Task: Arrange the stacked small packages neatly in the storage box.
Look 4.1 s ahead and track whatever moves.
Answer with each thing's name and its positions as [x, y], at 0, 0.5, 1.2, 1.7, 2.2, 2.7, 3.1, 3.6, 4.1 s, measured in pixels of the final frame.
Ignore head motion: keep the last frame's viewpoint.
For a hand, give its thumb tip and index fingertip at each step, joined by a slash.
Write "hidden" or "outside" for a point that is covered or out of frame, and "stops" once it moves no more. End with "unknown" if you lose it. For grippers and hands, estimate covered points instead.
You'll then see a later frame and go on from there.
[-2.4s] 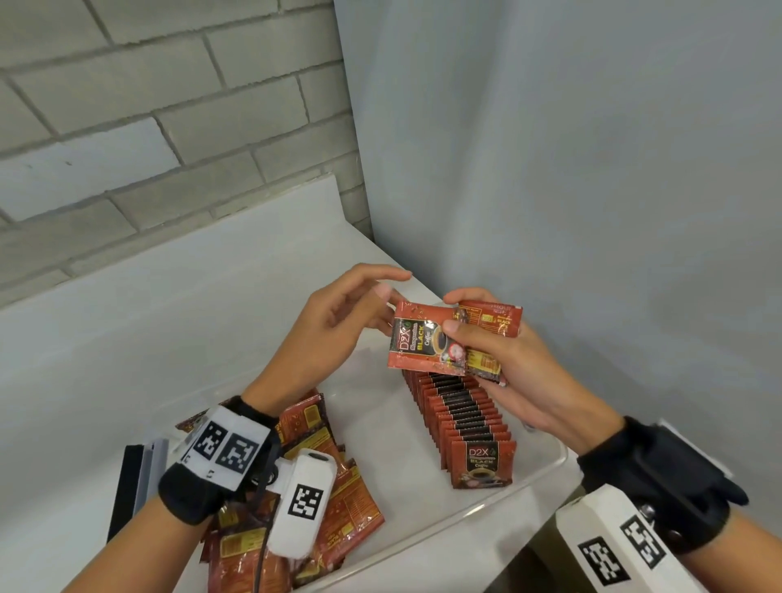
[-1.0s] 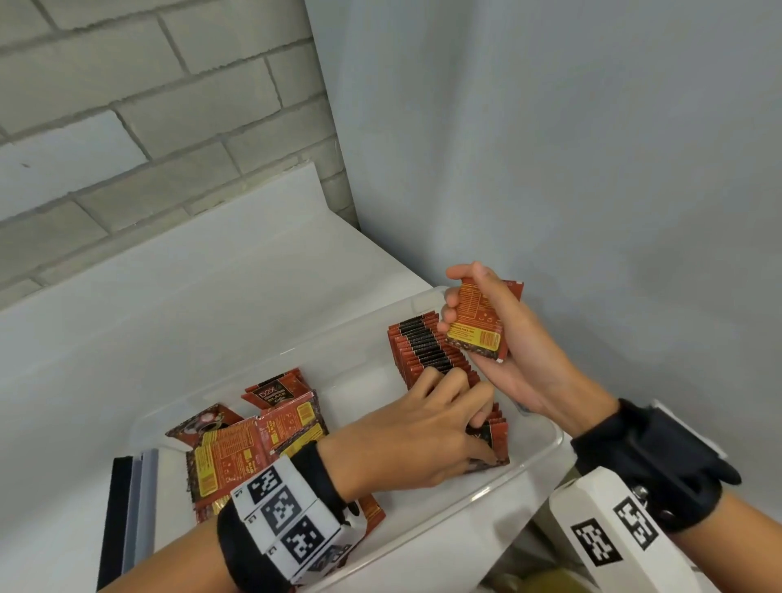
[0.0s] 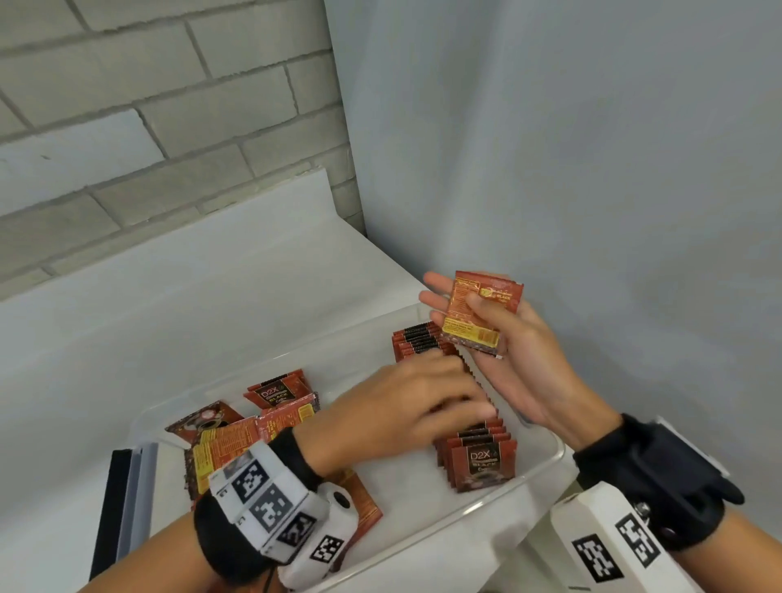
red coffee sachet: [481, 312] [450, 326] [430, 304] [483, 457] [474, 478] [478, 477] [487, 472] stops
bunch of red coffee sachets: [257, 438] [257, 438] [257, 438] [257, 438] [257, 438] [257, 438] [257, 438] [276, 475] [274, 484]
left hand: [488, 406]/[486, 404] [411, 299]/[431, 306] [412, 351]/[419, 352] [433, 470]/[468, 442] [434, 475]/[460, 440] [389, 430]/[415, 405] [257, 455]/[277, 422] [240, 549]/[268, 417] [242, 578]/[256, 512]
right hand: [467, 294]/[444, 283] [431, 354]/[429, 326] [476, 329]/[463, 321] [504, 474]/[511, 460] [447, 469]/[491, 484] [423, 470]/[489, 484] [326, 471]/[304, 423] [305, 514]/[300, 504] [321, 549]/[289, 459]

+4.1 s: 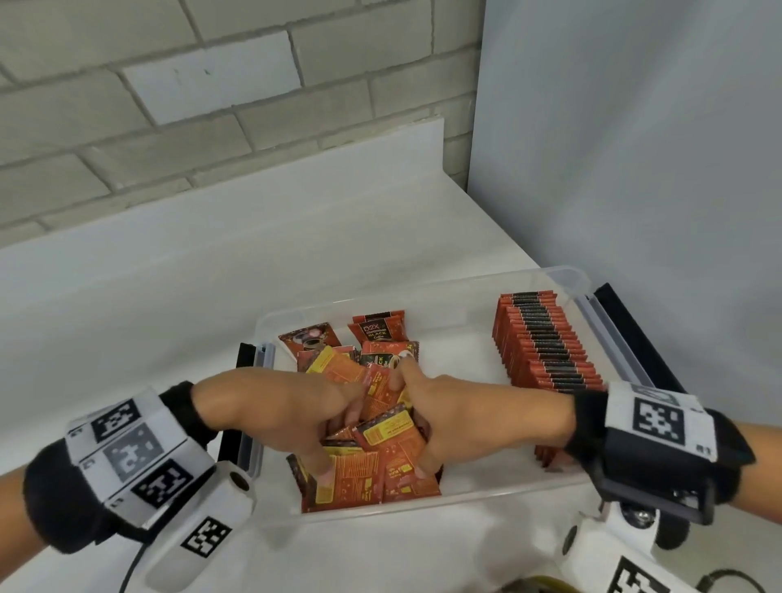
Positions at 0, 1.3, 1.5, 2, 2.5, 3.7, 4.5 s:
bunch of red coffee sachets: [373, 406] [494, 307] [495, 315] [482, 297] [475, 295] [487, 276] [516, 275]
left hand: [337, 477]/[353, 426] [502, 304]/[538, 290] [503, 309]/[535, 303] [490, 294]/[504, 271] [485, 291]/[492, 269] [464, 252]/[492, 240] [471, 241]/[504, 253]
right hand: [409, 474]/[385, 389] [508, 300]/[514, 265] [504, 303]/[508, 269] [520, 299]/[533, 248] [514, 311]/[532, 259] [517, 304]/[506, 281] [526, 287]/[520, 259]

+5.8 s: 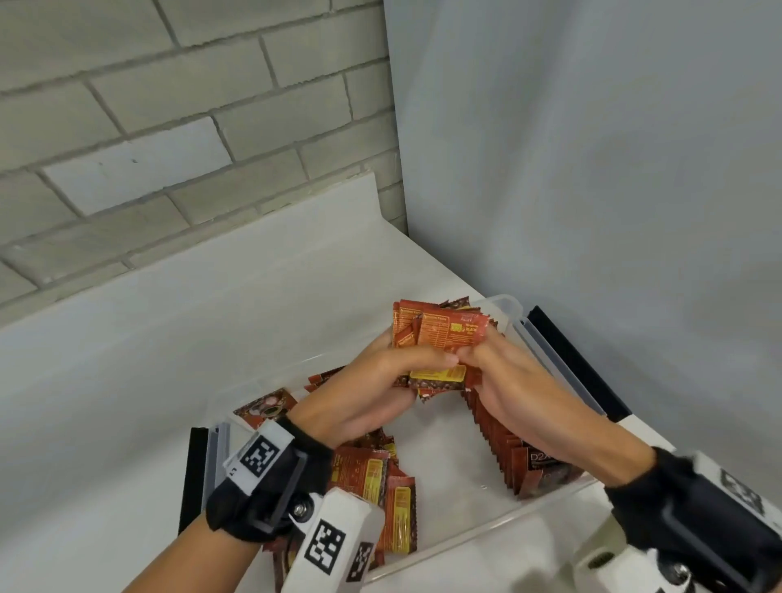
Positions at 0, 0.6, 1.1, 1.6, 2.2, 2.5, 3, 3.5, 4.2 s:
bunch of red coffee sachets: [439, 344] [441, 352] [434, 368] [429, 343] [420, 302] [404, 288] [407, 281] [421, 286] [428, 291]
red coffee sachet: hidden hidden hidden hidden [447, 292] [439, 306] [455, 294] [524, 463] [541, 478]
left hand: [464, 363]/[475, 337] [479, 375]/[499, 354] [465, 321]/[497, 355] [451, 351]/[475, 330] [449, 261]/[466, 273] [436, 295]/[453, 260] [443, 294]/[455, 242] [441, 266]/[456, 256] [447, 289]/[465, 257]
right hand: [449, 343]/[421, 328] [402, 427]/[388, 350] [403, 425]/[424, 301] [459, 339]/[470, 269] [498, 311]/[505, 300] [488, 317]/[480, 309] [483, 318]/[480, 314] [554, 474]/[547, 458] [575, 513]/[558, 490]

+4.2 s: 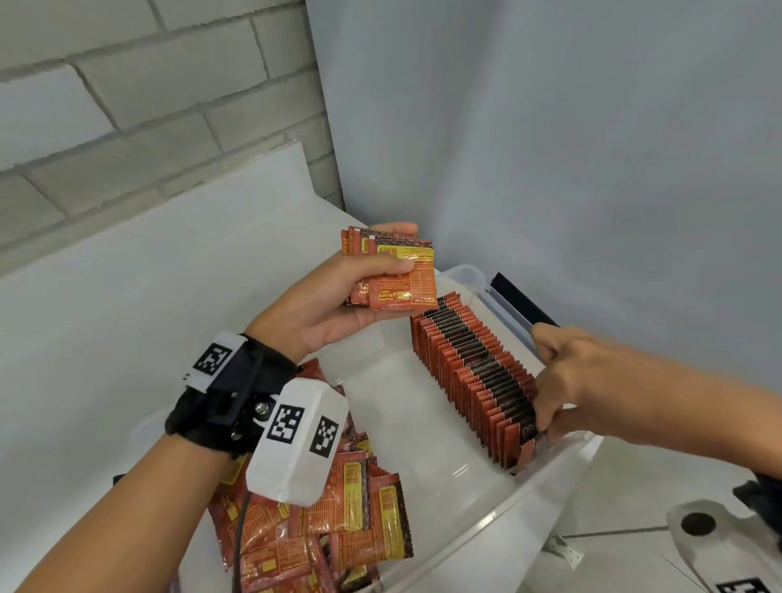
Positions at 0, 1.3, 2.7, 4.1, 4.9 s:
bunch of red coffee sachets: [390, 269] [380, 262] [362, 250] [386, 260] [373, 256]
red coffee sachet: [533, 450] [547, 441] hidden hidden hidden
red coffee sachet: hidden [433, 252] [538, 449] [558, 439] [558, 439]
left hand: [413, 264]/[426, 226] [409, 225]/[424, 221] [382, 212]/[393, 215] [409, 254]/[418, 211] [418, 253]/[419, 206]
right hand: [561, 475]/[545, 457] [439, 270]/[425, 248] [547, 437]/[541, 445] [433, 294]/[430, 272] [443, 281]/[451, 259]

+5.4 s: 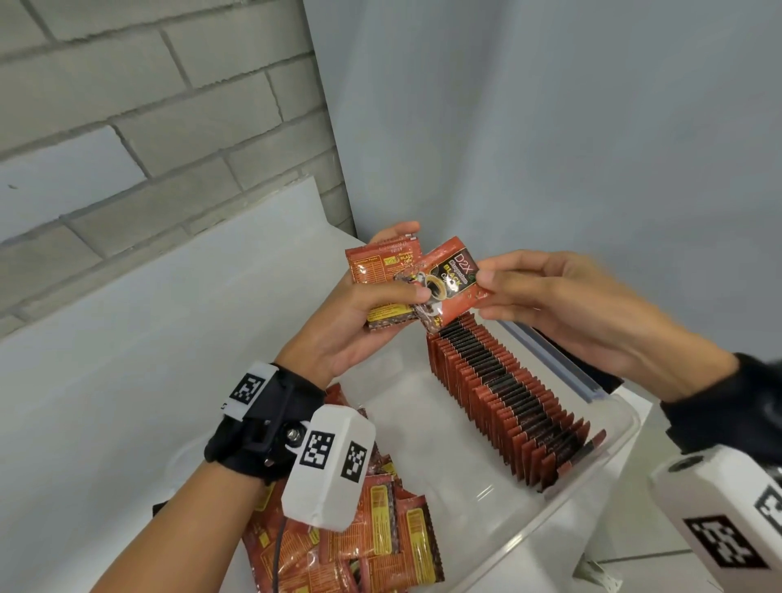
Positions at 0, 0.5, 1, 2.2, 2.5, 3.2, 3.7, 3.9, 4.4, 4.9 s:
bunch of red coffee sachets: [382, 279] [346, 258] [342, 258] [367, 265] [373, 284] [338, 255] [333, 256] [337, 258] stops
red coffee sachet: [446, 284] [403, 356] [401, 383] [398, 378] [398, 378] [398, 378] [398, 378] [398, 378] hidden hidden
red coffee sachet: hidden hidden hidden hidden [356, 235] [373, 249] [374, 249] [374, 330] [394, 381] [397, 379]
left hand: [429, 296]/[426, 227] [357, 224]/[362, 209] [351, 229]/[358, 210] [383, 242]/[380, 211] [321, 207]/[404, 233] [371, 236]/[365, 201] [350, 213]/[356, 201] [345, 217]/[344, 207] [357, 238]/[354, 212] [360, 237]/[357, 203]
right hand: [485, 278]/[467, 273] [418, 329]/[415, 334] [409, 345]/[400, 360] [400, 273]/[403, 264] [408, 248]/[410, 239] [411, 248]/[409, 266] [420, 268]/[417, 265] [418, 311]/[413, 310] [417, 360]/[417, 365] [421, 350]/[414, 353]

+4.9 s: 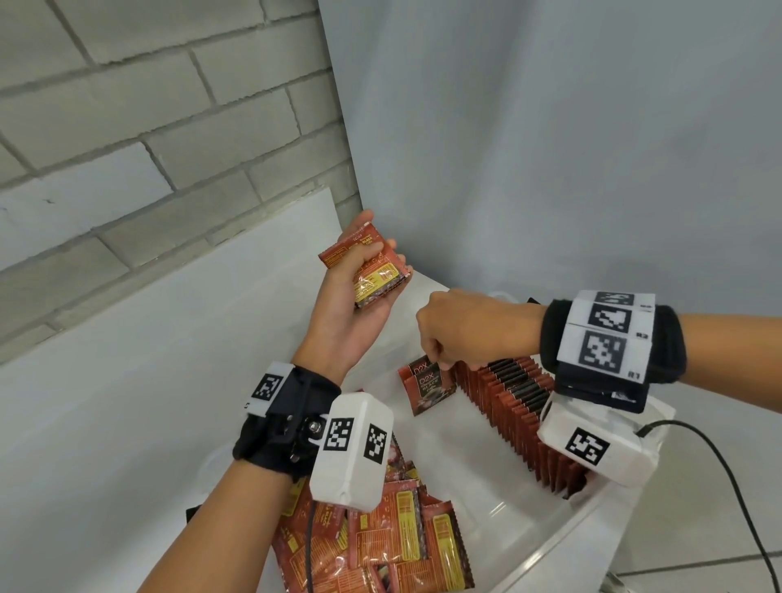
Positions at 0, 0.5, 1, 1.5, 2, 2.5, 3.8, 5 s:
bunch of red coffee sachets: [367, 264] [376, 260] [394, 268] [381, 278] [361, 257] [363, 266] [375, 267] [410, 240]
red coffee sachet: hidden hidden hidden [413, 286] [408, 266] [424, 367] [430, 381] [430, 381]
left hand: [384, 246]/[381, 213] [393, 241]/[392, 233] [380, 231]/[419, 241] [411, 256]/[422, 256] [385, 242]/[396, 235] [377, 241]/[378, 241] [388, 249]/[393, 241] [400, 248]/[399, 237]
right hand: [443, 356]/[435, 359] [435, 351]/[429, 331] [426, 266]/[423, 253] [430, 270]/[424, 263] [414, 283]/[422, 290] [426, 346]/[420, 343] [415, 314]/[428, 310] [445, 228]/[438, 239]

